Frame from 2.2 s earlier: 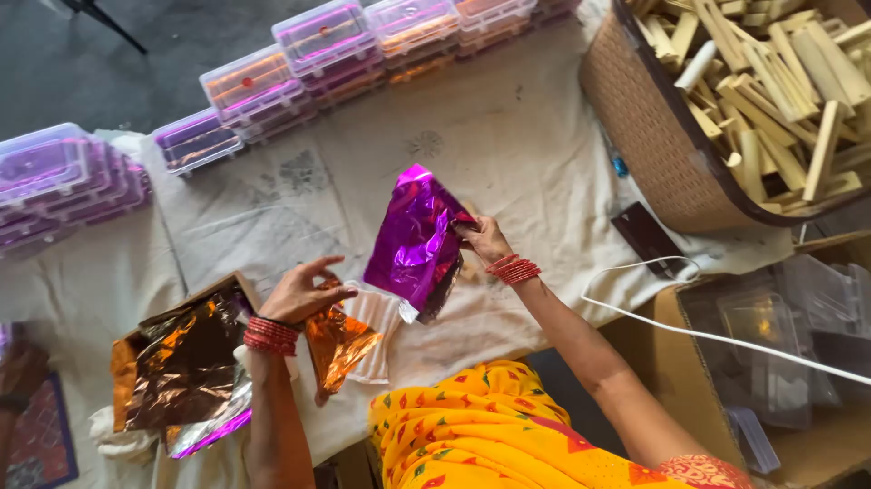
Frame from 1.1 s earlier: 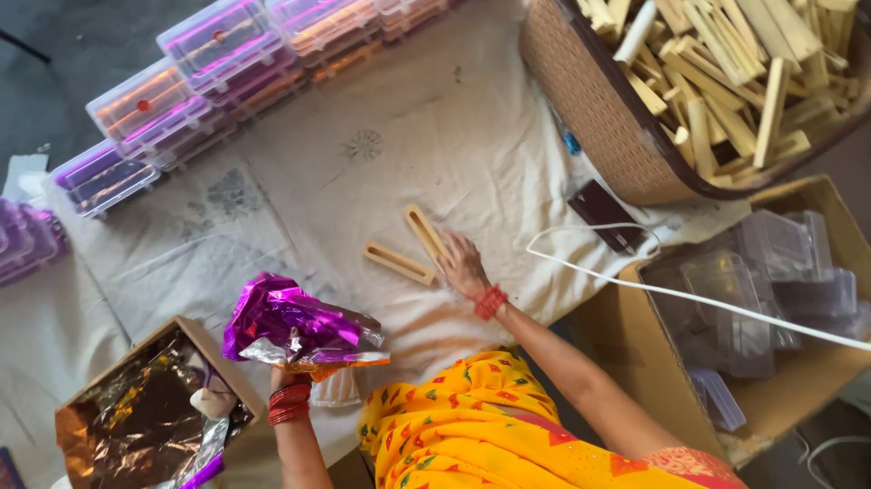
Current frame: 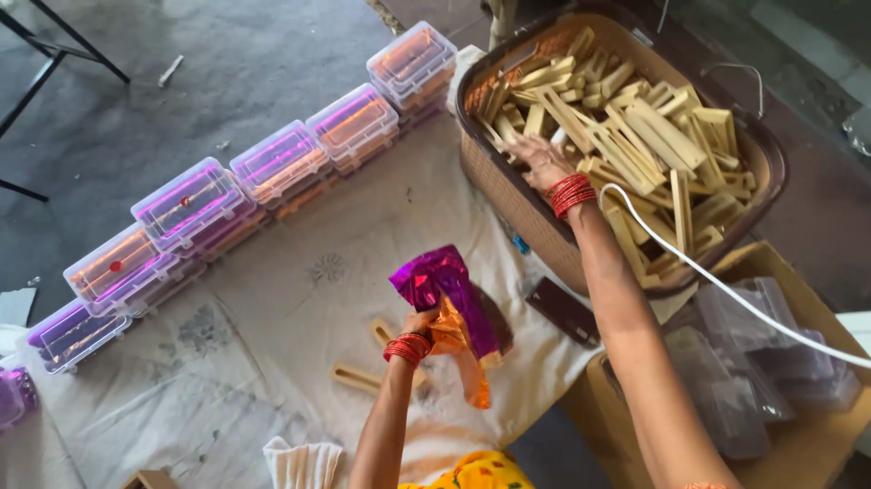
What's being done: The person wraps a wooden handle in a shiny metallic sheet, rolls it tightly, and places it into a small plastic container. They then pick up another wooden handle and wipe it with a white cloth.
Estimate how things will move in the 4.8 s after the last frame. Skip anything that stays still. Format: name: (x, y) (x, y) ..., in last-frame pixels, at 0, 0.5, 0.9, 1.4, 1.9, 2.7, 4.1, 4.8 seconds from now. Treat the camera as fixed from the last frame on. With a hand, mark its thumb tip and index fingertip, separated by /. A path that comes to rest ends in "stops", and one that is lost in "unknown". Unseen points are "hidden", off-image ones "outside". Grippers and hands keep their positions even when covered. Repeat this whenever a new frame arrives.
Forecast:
purple metallic foil sheet: (438, 285) (433, 278) (437, 278) (440, 279) (442, 311) (453, 324) stops
orange metallic foil sheet: (460, 346) (478, 333) (482, 330) (479, 339) (394, 368) (288, 419) (351, 434) (344, 441)
grooved wooden handle piece: (357, 379) (357, 379) (357, 379) (357, 379) (357, 379) (357, 379) (357, 379) (403, 361)
grooved wooden handle piece: (386, 338) (386, 338) (386, 338) (386, 338) (386, 338) (425, 319) (446, 349) (446, 349)
bunch of wooden handle pieces: hidden hidden (545, 75) (452, 254) (467, 273) (475, 256) hidden hidden
left hand: (439, 308)/(440, 309) (438, 302)/(430, 297) (438, 308)/(437, 307) (447, 303)/(442, 299) (364, 356)/(369, 348) (282, 451)/(283, 438) (370, 431)/(348, 403) (361, 405)/(352, 405)
right hand: (523, 173)/(501, 133) (528, 154)/(499, 147) (550, 109)/(551, 87) (470, 271)/(471, 252) (486, 292)/(488, 276) (429, 350)/(422, 327) (412, 401)/(403, 377) (427, 375)/(422, 341)

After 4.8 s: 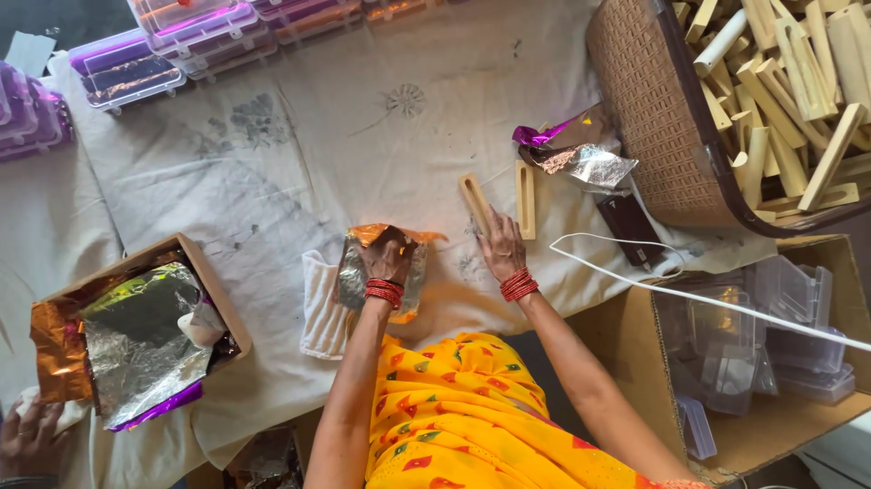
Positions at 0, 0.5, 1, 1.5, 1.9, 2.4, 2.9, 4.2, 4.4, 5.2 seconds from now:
orange metallic foil sheet: (388, 269) (422, 271) (405, 277) (416, 286) (421, 286) (418, 283) (413, 281) (424, 268) (428, 269) (431, 280)
grooved wooden handle piece: (478, 206) (408, 239) (400, 236) (413, 238) (429, 241) (424, 234) (400, 245) hidden hidden hidden
grooved wooden handle piece: (525, 200) (525, 200) (525, 200) (525, 200) (535, 202) (473, 241) (400, 237) (405, 250) (405, 248) (417, 242)
left hand: (413, 242)/(404, 240) (418, 243)/(413, 236) (410, 295)/(403, 274) (415, 287)/(408, 267) (403, 256)/(409, 225) (403, 246)/(398, 209) (399, 293)/(379, 264) (455, 314)/(457, 301) (450, 320)/(453, 309) (376, 258)/(381, 239)
right hand: (481, 238)/(490, 202) (441, 247)/(423, 241) (436, 248)/(423, 229) (453, 239)/(444, 226) (527, 222)/(537, 201) (493, 242)/(475, 232) (421, 253)/(407, 224) (420, 255)/(401, 235) (417, 256)/(401, 233) (451, 247)/(431, 220)

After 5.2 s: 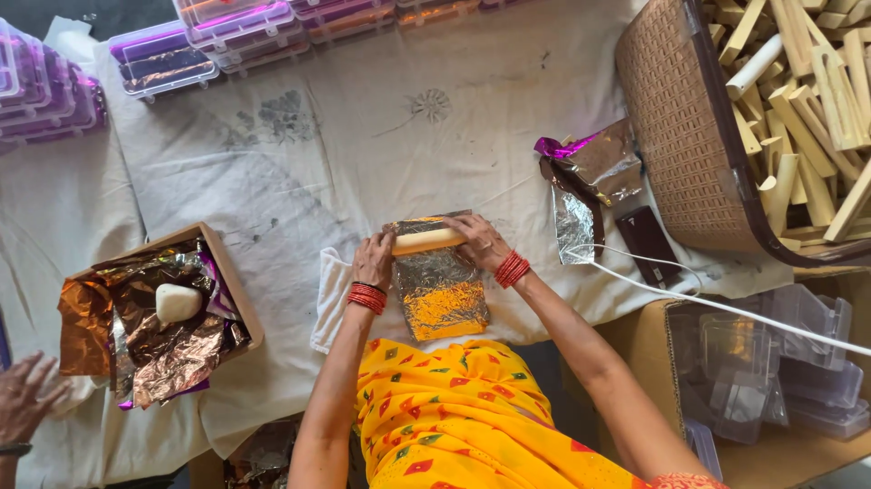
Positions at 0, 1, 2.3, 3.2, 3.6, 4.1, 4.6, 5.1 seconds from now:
left hand: (385, 253)/(391, 234) (395, 250)/(396, 229) (393, 257)/(392, 237) (405, 263)/(395, 239) (399, 224)/(402, 217) (397, 235)/(400, 231) (407, 256)/(407, 247) (410, 264)/(409, 257)
right hand: (461, 246)/(443, 219) (477, 233)/(461, 213) (454, 243)/(442, 225) (452, 248)/(442, 225) (458, 238)/(446, 223) (455, 240)/(445, 225) (451, 253)/(439, 223) (447, 251)/(436, 237)

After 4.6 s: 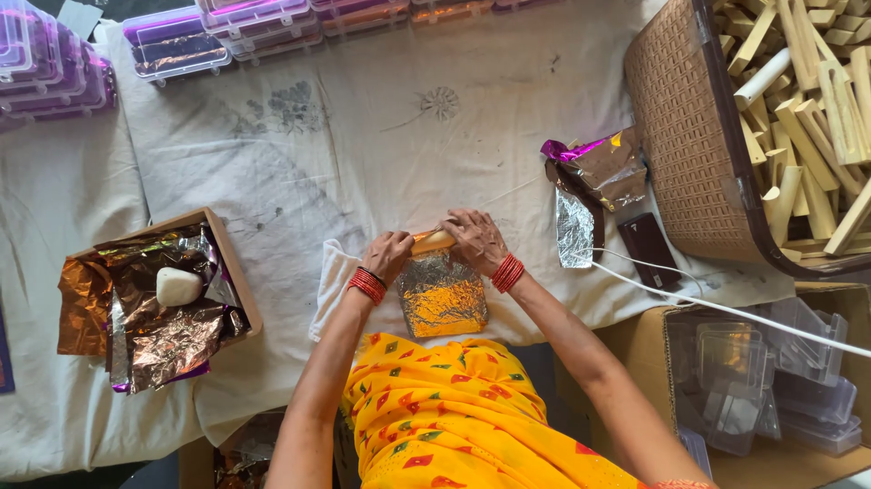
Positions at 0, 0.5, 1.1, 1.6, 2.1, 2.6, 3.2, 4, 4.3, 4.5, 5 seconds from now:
left hand: (408, 252)/(408, 244) (411, 260)/(411, 253) (424, 248)/(419, 245) (424, 256)/(420, 241) (426, 264)/(423, 240) (421, 264)/(417, 235) (422, 261)/(420, 246) (427, 276)/(421, 244) (429, 274)/(424, 257) (429, 275)/(423, 257) (435, 287)/(429, 264)
right hand: (453, 251)/(442, 220) (449, 248)/(439, 235) (451, 249)/(440, 237) (450, 248)/(433, 231) (451, 251)/(446, 240) (452, 257)/(444, 245) (469, 263)/(465, 226) (448, 260)/(442, 250) (452, 266)/(442, 253) (447, 274)/(446, 263) (450, 267)/(448, 262)

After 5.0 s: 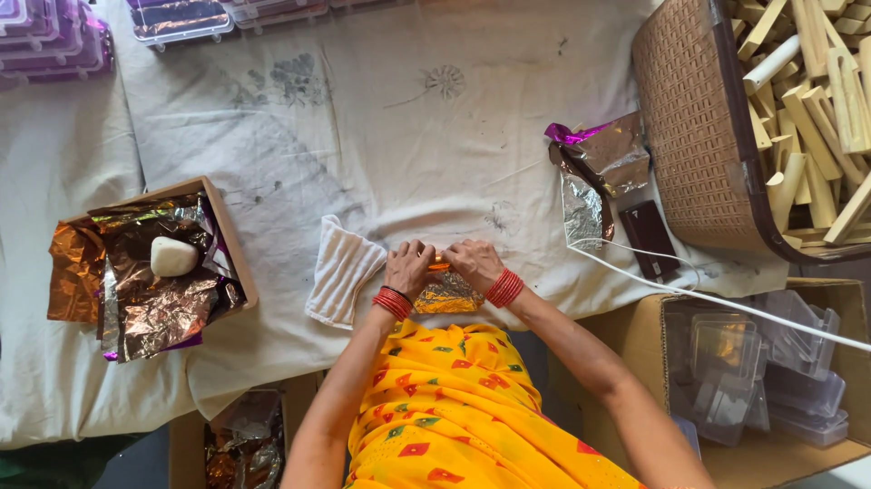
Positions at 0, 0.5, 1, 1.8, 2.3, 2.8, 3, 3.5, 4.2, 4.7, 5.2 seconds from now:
orange metallic foil sheet: (444, 283) (442, 280) (439, 289) (442, 300) (441, 306) (432, 266) (435, 268) (440, 279) (417, 280) (410, 284) (412, 287)
left hand: (435, 278)/(429, 255) (429, 280)/(426, 263) (430, 293)/(427, 274) (428, 302)/(434, 286) (429, 310)/(431, 289) (420, 280)/(416, 260) (421, 276)/(420, 259) (427, 287)/(427, 270) (396, 285)/(392, 275) (391, 288)/(386, 282) (393, 293)/(387, 284)
right hand: (450, 258)/(449, 253) (452, 276)/(451, 270) (451, 289)/(451, 280) (451, 308)/(452, 290) (450, 315)/(453, 295) (451, 282)/(461, 262) (454, 283)/(462, 265) (459, 294)/(470, 276) (704, 312)/(746, 309) (727, 323)/(730, 318) (761, 367)/(763, 360)

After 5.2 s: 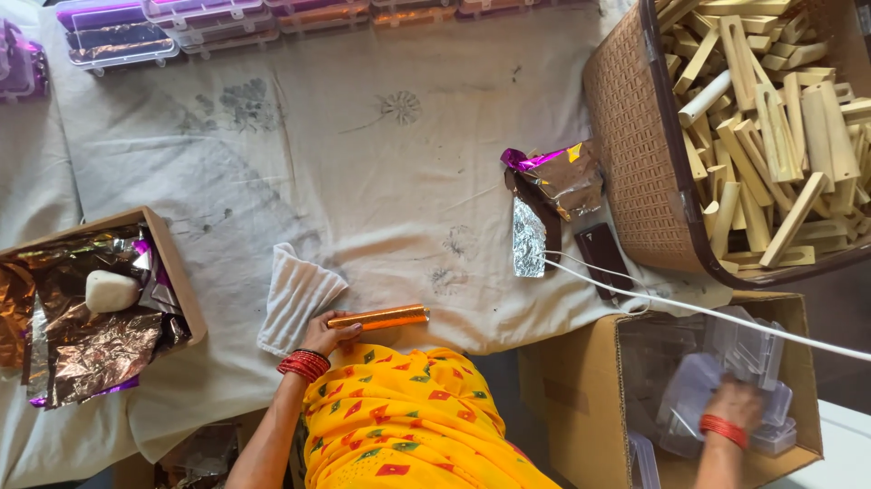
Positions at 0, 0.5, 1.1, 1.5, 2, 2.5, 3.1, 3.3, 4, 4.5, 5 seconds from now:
orange metallic foil sheet: (378, 319) (370, 308) (256, 277) (324, 272) (369, 244) (375, 238) (386, 237) (385, 239) (389, 236) stops
small clear plastic container: (697, 395) (575, 367) (369, 241) (373, 252) (373, 252) (373, 252) (379, 247) stops
left hand: (358, 326)/(353, 316) (348, 323)/(344, 314) (238, 310)/(230, 302) (300, 290)/(293, 278) (346, 247)/(347, 246) (357, 237)/(360, 236) (364, 240)/(338, 220) (362, 256)/(333, 223) (342, 257)/(346, 233) (345, 256)/(346, 237) (355, 254)/(336, 227)
right hand: (722, 390)/(723, 384) (616, 358)/(608, 341) (442, 233)/(445, 215) (431, 180)/(420, 184) (416, 235)/(415, 208) (392, 246)/(377, 228) (392, 243)/(389, 230) (394, 243)/(391, 229) (397, 235)/(393, 225) (396, 235)/(394, 231) (393, 251)/(383, 235)

